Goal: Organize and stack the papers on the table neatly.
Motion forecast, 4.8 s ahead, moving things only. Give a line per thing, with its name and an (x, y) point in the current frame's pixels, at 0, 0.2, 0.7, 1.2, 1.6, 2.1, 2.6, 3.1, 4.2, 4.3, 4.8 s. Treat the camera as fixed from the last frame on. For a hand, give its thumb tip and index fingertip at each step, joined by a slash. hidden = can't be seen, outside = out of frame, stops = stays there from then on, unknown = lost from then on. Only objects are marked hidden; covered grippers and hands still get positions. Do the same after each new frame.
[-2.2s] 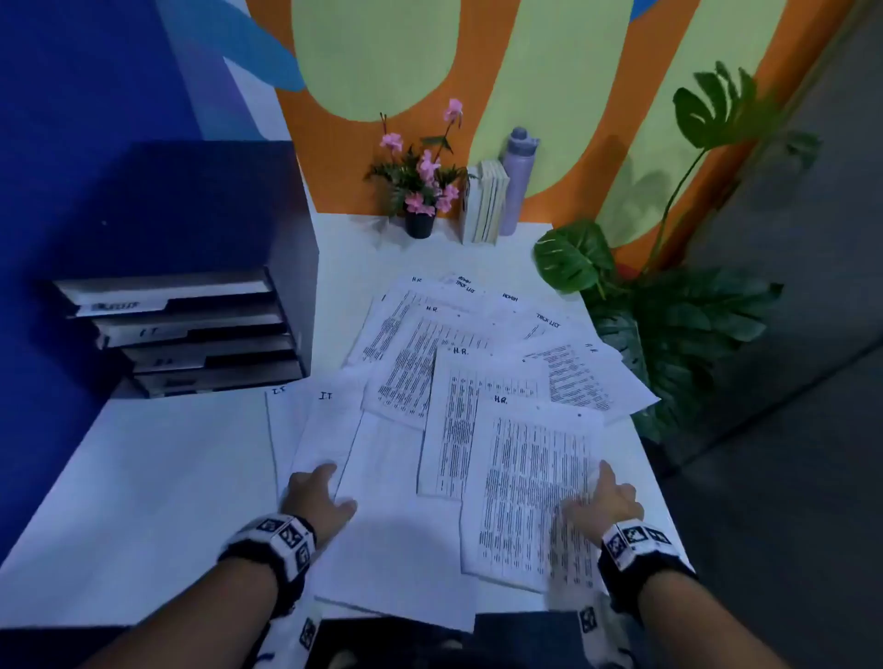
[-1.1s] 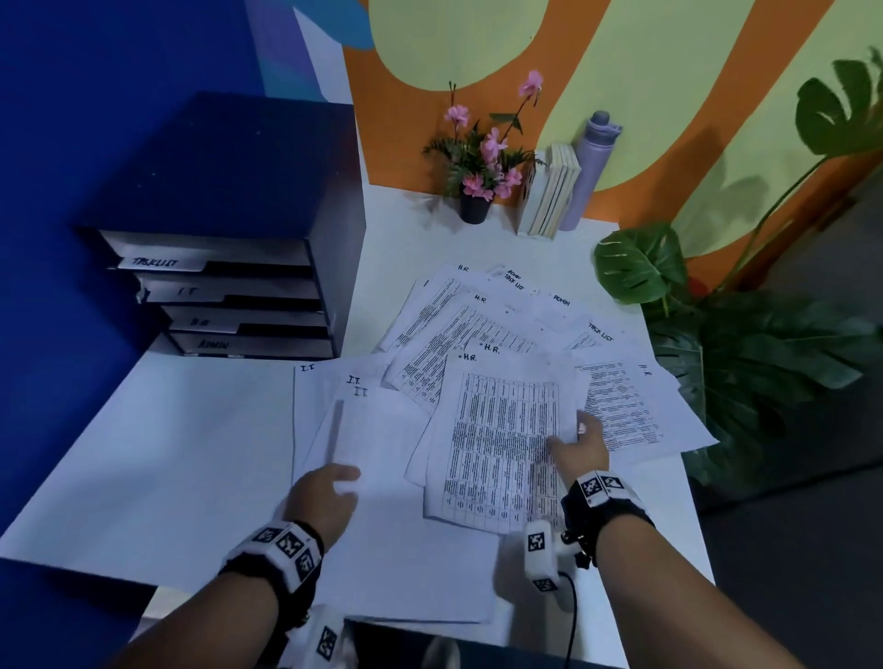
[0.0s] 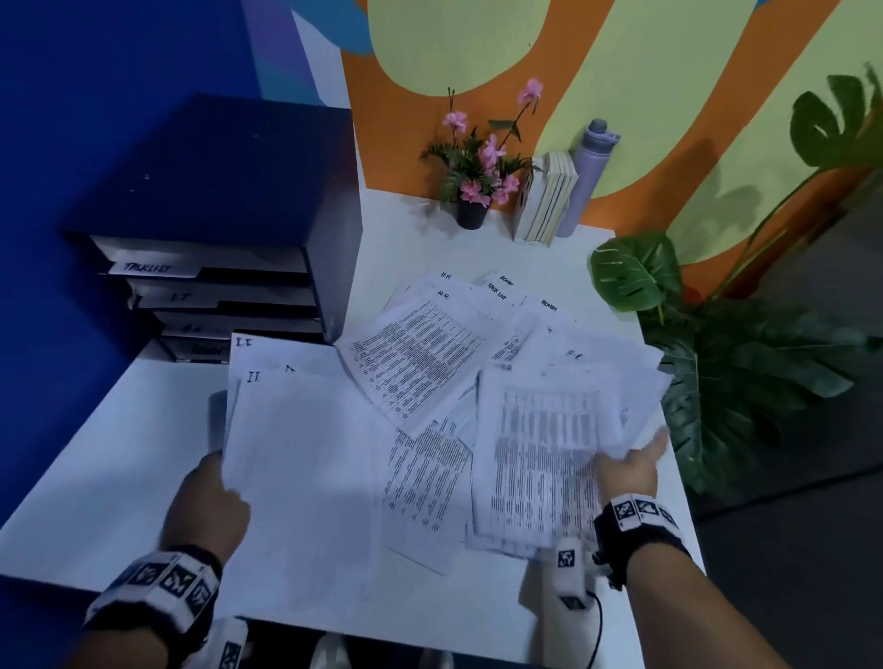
white sheets marked I.T.: (304, 483) (291, 468) (286, 474) hidden hidden hidden hidden hidden hidden hidden (266, 435)
printed sheets marked H.R.: (545, 458) (560, 443) (580, 360) (405, 443) (399, 431) (413, 442) (422, 486) (375, 459) (348, 486) (348, 488) (360, 495)
printed sheets marked Admin: (544, 313) (544, 313) (544, 313) (544, 313) (544, 313) (544, 313) (556, 368) (525, 407) (454, 518) (457, 521) (504, 483)
printed sheets marked Task List: hidden hidden hidden hidden hidden hidden hidden hidden (441, 367) (440, 369) (415, 359)
left hand: (225, 496)/(229, 462) (195, 488)/(214, 454) (182, 476)/(196, 442) (314, 417)/(329, 431) (340, 431)/(338, 427) (368, 400)/(366, 386) (363, 451)/(363, 443) (315, 447)/(315, 457) (312, 486)/(302, 468) (314, 490)/(303, 473) (296, 498)/(283, 494)
right hand: (605, 460)/(656, 430) (614, 453)/(612, 459) (650, 387)/(657, 376) (469, 438)/(467, 442) (487, 433)/(494, 413) (490, 496)/(475, 489) (551, 431)/(548, 411) (537, 455)/(564, 427) (520, 529)/(547, 483) (510, 530)/(541, 485) (584, 481)/(574, 464)

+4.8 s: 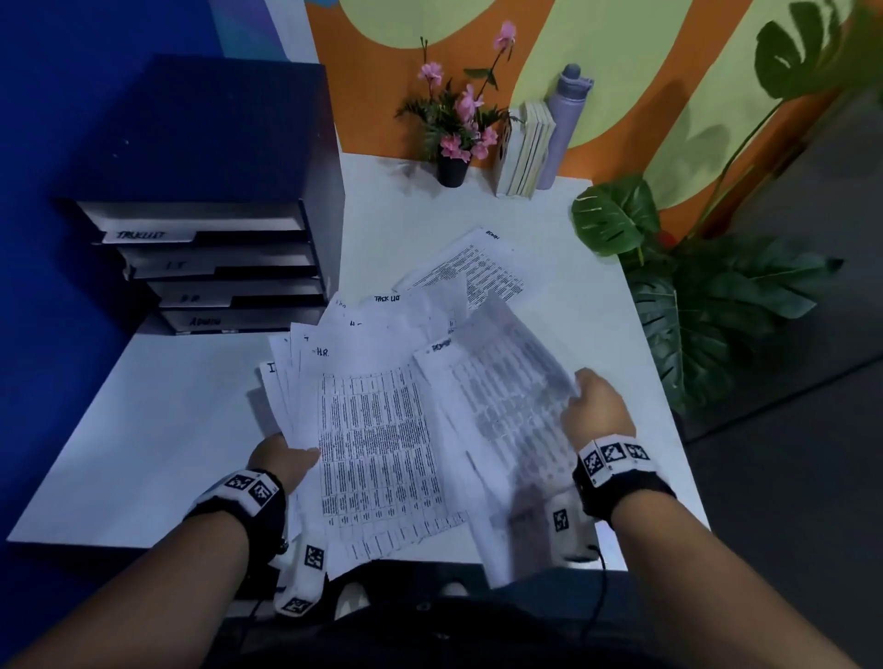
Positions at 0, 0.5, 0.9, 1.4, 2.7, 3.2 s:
white sheets marked I.T.: (279, 393) (303, 402) (303, 394) (307, 393) hidden hidden
printed sheets marked H.R.: (375, 441) (402, 444) (386, 449) hidden hidden hidden
printed sheets marked Admin: (510, 414) (510, 278) (494, 296) (449, 395) (338, 422) (373, 432)
printed sheets marked Task List: (414, 310) hidden hidden hidden (419, 387) (444, 378)
left hand: (315, 448)/(301, 448) (345, 442)/(332, 451) (323, 427)/(296, 394) (337, 412)/(317, 420) (264, 468)/(260, 462) (303, 472)/(295, 441)
right hand: (583, 402)/(573, 389) (593, 305)/(591, 292) (563, 301)/(563, 288) (508, 401)/(512, 410) (505, 391)/(519, 372) (534, 423)/(536, 403)

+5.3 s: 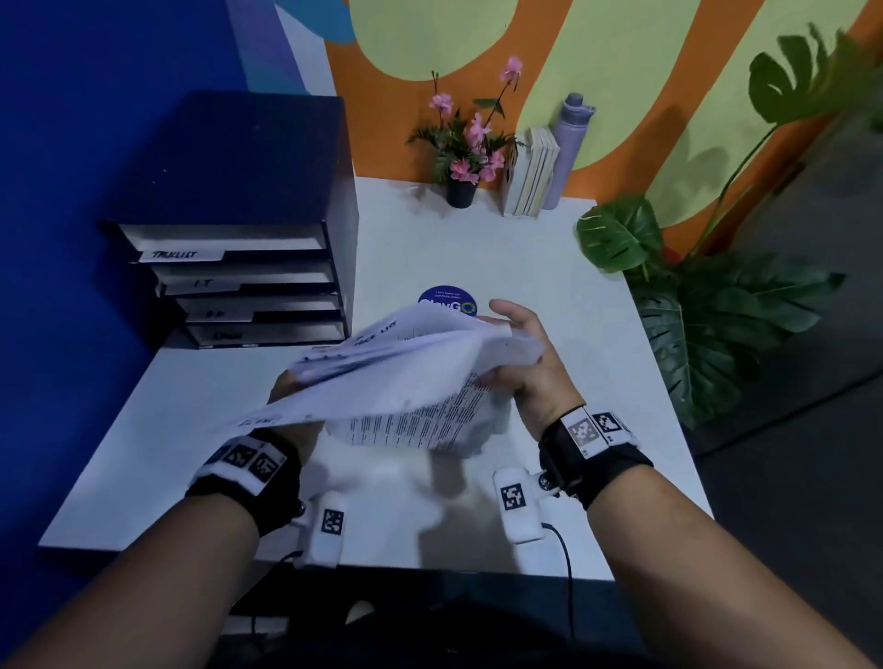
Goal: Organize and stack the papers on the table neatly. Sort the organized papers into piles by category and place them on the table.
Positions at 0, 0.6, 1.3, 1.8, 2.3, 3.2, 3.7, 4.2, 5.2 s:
printed sheets marked Admin: (414, 386) (409, 374) (413, 388) (403, 401) (387, 442) (445, 411) (448, 422) (451, 422) (550, 405)
left hand: (307, 395)/(283, 394) (365, 377)/(346, 344) (361, 366)/(352, 347) (368, 400)/(356, 382) (339, 424)/(310, 414) (364, 438)/(351, 461) (367, 458)/(346, 448) (364, 452)/(329, 436) (347, 436)/(338, 432)
right hand: (483, 383)/(487, 311) (460, 308)/(458, 278) (486, 383)/(510, 310) (454, 394)/(453, 369) (432, 454)/(469, 418) (497, 436)/(499, 439) (500, 445)/(511, 456) (494, 453)/(503, 463) (612, 435)/(622, 412)

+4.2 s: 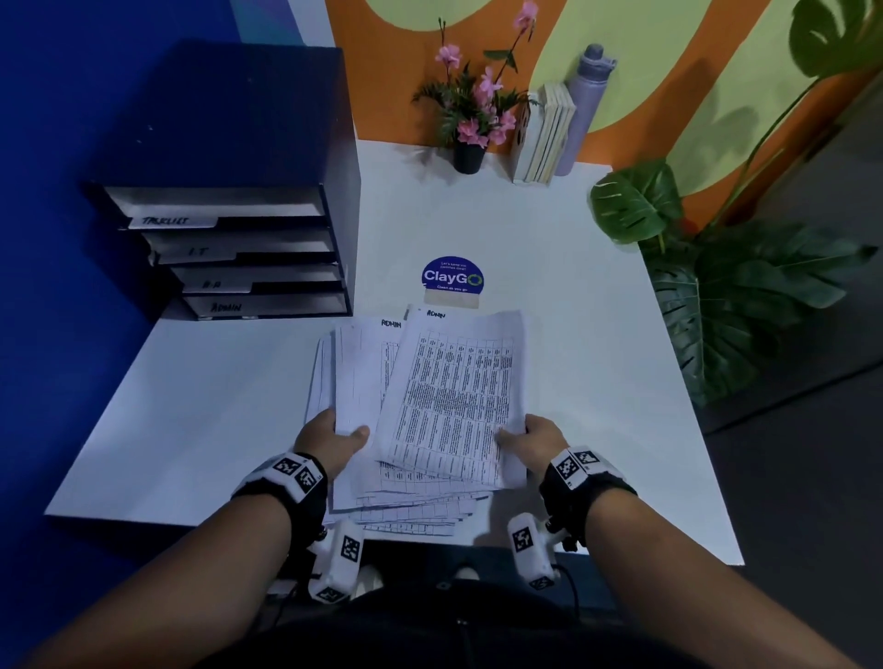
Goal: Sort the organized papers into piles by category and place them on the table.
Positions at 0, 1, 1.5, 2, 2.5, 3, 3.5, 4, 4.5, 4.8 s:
printed sheets marked Admin: (455, 397) (560, 380) (594, 357) (597, 301) stops
printed sheets marked Task List: hidden (421, 375) (438, 353) (440, 342) (450, 338) (457, 358) (518, 409) (590, 451) (601, 428) (601, 428)
printed sheet marked Admin: hidden hidden hidden hidden (344, 336) (326, 341) (392, 384) (414, 394) (449, 438) (435, 436)
left hand: (367, 427)/(332, 410) (349, 410)/(340, 406) (359, 394)/(348, 389) (360, 394)/(347, 391) (358, 386)/(348, 385) (346, 391)/(341, 389) (334, 404)/(330, 401) (361, 417)/(357, 408) (345, 460)/(304, 417) (313, 427)/(311, 426)
right hand: (499, 429)/(509, 439) (621, 412)/(632, 389) (573, 428)/(563, 411) (580, 381)/(570, 358) (499, 366)/(508, 369) (513, 389)/(524, 400) (583, 419)/(590, 416) (589, 420)/(610, 393) (506, 425)/(510, 421) (494, 428)/(512, 431)

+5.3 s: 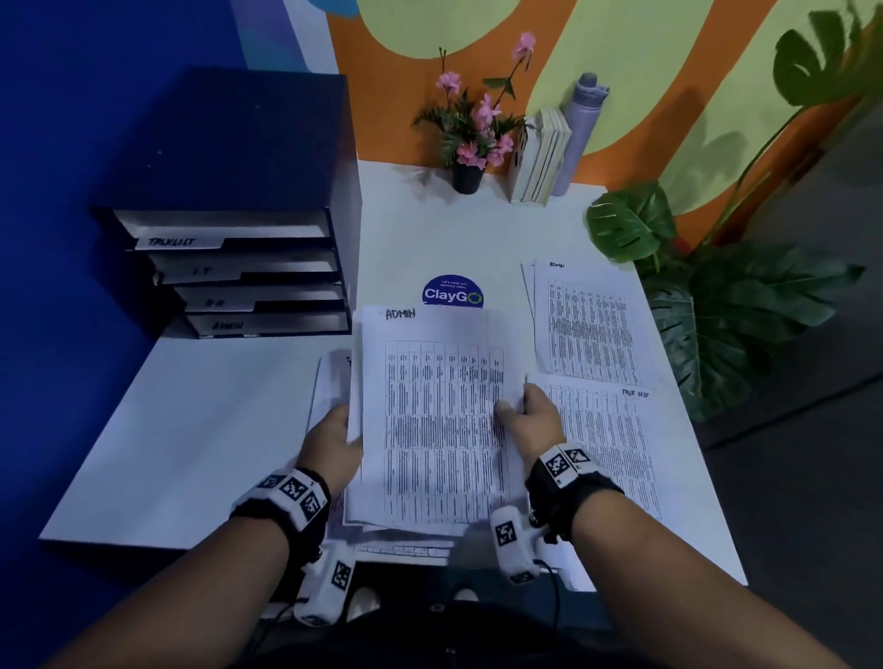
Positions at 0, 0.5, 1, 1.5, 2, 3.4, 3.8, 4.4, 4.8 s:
printed sheets marked H.R.: (356, 414) (409, 366) (443, 368) (454, 367) (446, 374) (496, 305) (470, 301) stops
printed sheet marked Admin: (435, 421) (522, 358) (589, 333) (590, 325) stops
printed sheet marked Task List: (413, 512) (413, 512) (413, 512) (413, 512) (413, 512) (413, 512) (385, 455) (375, 452) (426, 470)
left hand: (364, 430)/(362, 411) (367, 389)/(362, 381) (378, 388)/(370, 382) (385, 385)/(374, 383) (369, 385)/(365, 383) (358, 460)/(320, 413) (341, 474)/(302, 413) (317, 470)/(305, 441) (337, 439)/(319, 443)
right hand: (498, 402)/(507, 402) (596, 377)/(590, 367) (648, 349)/(642, 336) (509, 357)/(514, 369) (519, 369)/(518, 366) (548, 338)/(533, 331) (506, 344)/(501, 333) (447, 410)/(466, 393) (479, 444)/(485, 451)

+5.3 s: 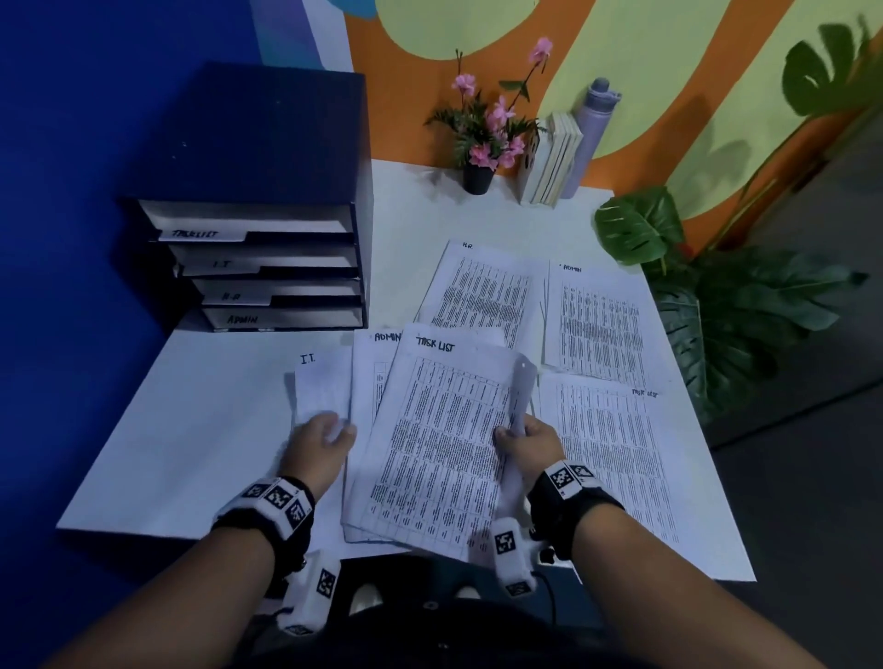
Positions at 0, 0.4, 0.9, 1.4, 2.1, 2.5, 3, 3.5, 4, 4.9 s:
white sheets marked I.T.: (322, 393) (322, 393) (322, 393) (322, 393) (322, 393) (322, 393) (355, 456) (357, 429) (398, 446) (392, 451)
printed sheet marked Task List: (444, 444) (460, 454) (558, 458) (636, 458) stops
printed sheet marked Admin: (375, 393) (372, 427) (429, 426) (460, 428) (452, 482) (448, 513) (471, 471) (468, 443) (547, 343) (608, 308)
left hand: (354, 426)/(346, 427) (354, 450)/(355, 434) (373, 436)/(371, 426) (402, 443)/(404, 433) (369, 484)/(319, 445) (349, 482)/(301, 435) (345, 475)/(301, 411) (313, 421)/(306, 417) (335, 431)/(319, 427) (326, 447)/(311, 444)
right hand: (498, 433)/(505, 443) (513, 430)/(519, 444) (611, 433)/(610, 417) (539, 411)/(559, 398) (503, 471)/(516, 467) (516, 490)/(511, 479) (540, 450)/(544, 454) (529, 436)/(538, 404) (614, 368)/(597, 350) (634, 349)/(653, 312)

